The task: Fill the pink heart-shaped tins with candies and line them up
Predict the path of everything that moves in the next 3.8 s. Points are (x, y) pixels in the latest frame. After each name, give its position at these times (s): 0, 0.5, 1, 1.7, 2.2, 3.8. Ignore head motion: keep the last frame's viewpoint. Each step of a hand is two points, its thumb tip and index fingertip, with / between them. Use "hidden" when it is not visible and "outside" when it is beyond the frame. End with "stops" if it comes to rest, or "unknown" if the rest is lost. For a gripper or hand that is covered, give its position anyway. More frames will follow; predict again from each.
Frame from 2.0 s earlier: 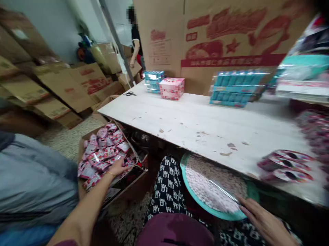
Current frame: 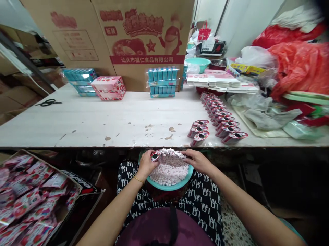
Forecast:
narrow metal scoop: (173, 154) (169, 157) (182, 165) (177, 167) (169, 161) (192, 167)
pink candy tin: (155, 156) (158, 159) (149, 161) (143, 165) (148, 164) (207, 143)
left hand: (159, 162)/(156, 153) (159, 163)/(163, 156) (151, 165)/(150, 156) (147, 168)/(143, 159) (150, 167)/(150, 159) (207, 148)/(208, 139)
right hand: (183, 159)/(178, 154) (178, 159)/(176, 159) (192, 168)/(188, 165) (183, 170)/(179, 168) (177, 165)/(174, 160) (208, 134)/(209, 119)

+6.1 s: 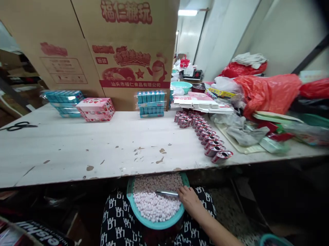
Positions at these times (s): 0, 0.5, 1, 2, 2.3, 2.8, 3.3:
narrow metal scoop: (168, 194) (171, 199) (166, 197) (159, 188) (173, 193) (164, 188) (159, 187)
pink candy tin: hidden hidden (110, 231) (151, 191) (141, 194) (142, 189) (147, 190)
right hand: (180, 197)/(177, 194) (181, 202)/(182, 201) (172, 198)/(169, 195) (168, 187)/(169, 188) (181, 193)/(177, 191) (171, 193)/(168, 188) (170, 188)/(168, 183)

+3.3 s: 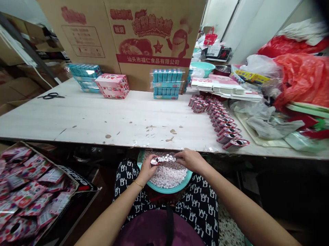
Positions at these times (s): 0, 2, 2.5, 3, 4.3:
narrow metal scoop: (168, 159) (168, 164) (173, 162) (173, 165) (168, 163)
pink candy tin: (155, 161) (180, 132) stops
left hand: (158, 164)/(158, 158) (53, 195)/(52, 192) (159, 169)/(155, 160) (156, 162)/(157, 160) (150, 163)/(151, 161)
right hand: (177, 161)/(175, 157) (174, 168)/(172, 166) (182, 166)/(178, 163) (179, 167)/(177, 165) (175, 164)/(173, 161)

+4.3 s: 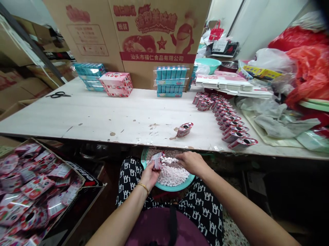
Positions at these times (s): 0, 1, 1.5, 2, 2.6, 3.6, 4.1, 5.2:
narrow metal scoop: (171, 161) (153, 169) (171, 169) (183, 170) (174, 158) (179, 162) (173, 160) (169, 162)
pink candy tin: (157, 161) (160, 175) (178, 153) (192, 136) stops
pink candy tin: hidden hidden (30, 191) (27, 191) (155, 161) (160, 164) stops
left hand: (154, 161)/(155, 159) (161, 169)/(161, 166) (49, 184)/(33, 183) (39, 184)/(27, 189) (156, 167)/(156, 158) (157, 160)/(159, 160) (156, 161)/(157, 160) (155, 162)/(155, 161)
right hand: (178, 162)/(177, 159) (169, 168)/(160, 161) unknown

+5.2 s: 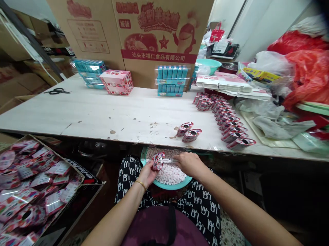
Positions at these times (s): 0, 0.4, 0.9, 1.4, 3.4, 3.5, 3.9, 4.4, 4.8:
narrow metal scoop: (169, 161) (179, 167) (173, 163) (158, 169) hidden hidden (178, 171) (169, 162) (171, 161)
pink candy tin: (158, 161) (152, 160) (157, 162) (157, 164) hidden hidden (211, 116) stops
pink candy tin: hidden hidden hidden hidden hidden hidden hidden (54, 178) (138, 160)
right hand: (176, 162)/(176, 162) (185, 169)/(183, 166) (180, 166)/(176, 162) (175, 164)/(165, 157) unknown

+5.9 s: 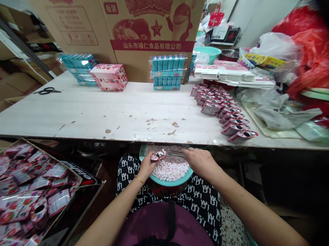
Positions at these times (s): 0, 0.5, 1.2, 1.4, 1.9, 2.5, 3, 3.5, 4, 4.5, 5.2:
narrow metal scoop: (176, 154) (167, 161) (165, 157) (167, 157) (164, 145) hidden hidden (175, 162) (170, 154) (168, 156) (169, 161)
pink candy tin: (158, 156) (154, 154) (154, 159) (154, 158) (166, 154) hidden hidden (206, 115) stops
pink candy tin: hidden hidden hidden hidden hidden hidden hidden (82, 186) (147, 158) (159, 158) (153, 155)
left hand: (158, 161)/(157, 154) (157, 158)/(153, 152) (155, 163)/(156, 155) (154, 162)/(155, 155) (169, 160)/(166, 151) (146, 161)/(140, 146) (50, 208)/(44, 202) (75, 184)/(82, 176) (149, 162)/(149, 154) (158, 161)/(162, 152) (157, 160)/(153, 151)
right hand: (189, 158)/(185, 157) (169, 162)/(169, 158) (176, 159)/(175, 158) (178, 158)/(176, 158) (173, 155)/(168, 145) unknown

